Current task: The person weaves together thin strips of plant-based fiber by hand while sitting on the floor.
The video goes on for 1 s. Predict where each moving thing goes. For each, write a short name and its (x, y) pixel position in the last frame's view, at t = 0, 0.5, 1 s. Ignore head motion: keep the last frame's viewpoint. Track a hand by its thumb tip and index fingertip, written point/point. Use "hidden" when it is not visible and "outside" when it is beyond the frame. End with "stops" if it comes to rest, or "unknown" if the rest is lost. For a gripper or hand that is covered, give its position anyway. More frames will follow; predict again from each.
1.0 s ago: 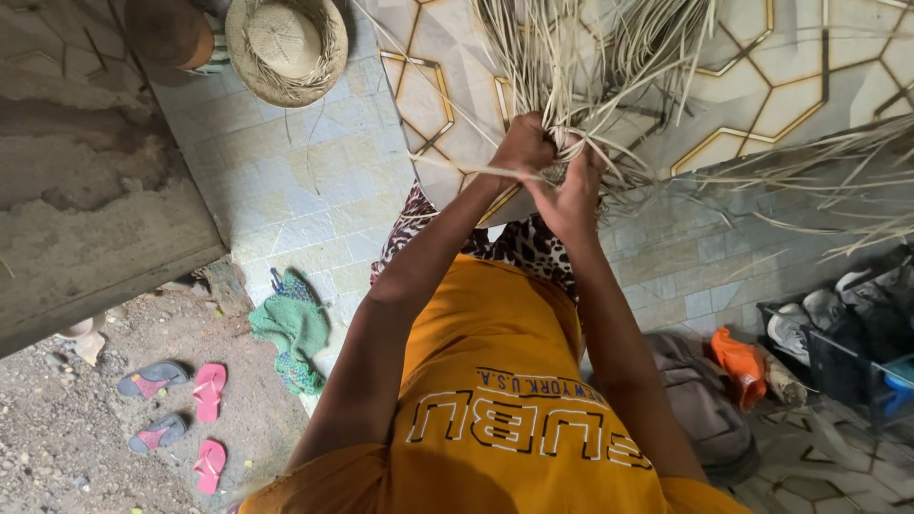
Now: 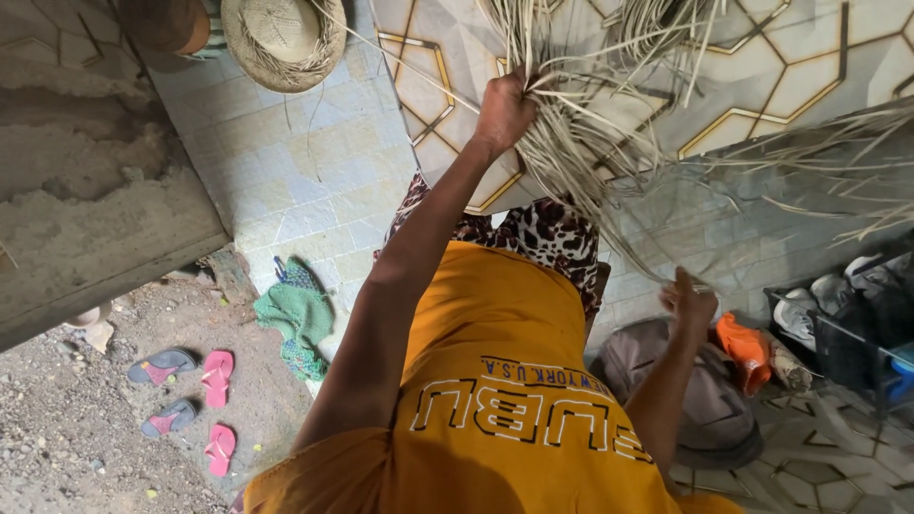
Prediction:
partly woven bundle of pale fiber strips: (546, 121) (557, 135) (550, 142)
left hand: (528, 95)/(525, 103) (545, 108)/(553, 116) unknown
right hand: (672, 272)/(689, 282) (535, 172)/(553, 158) (545, 164)/(560, 157)

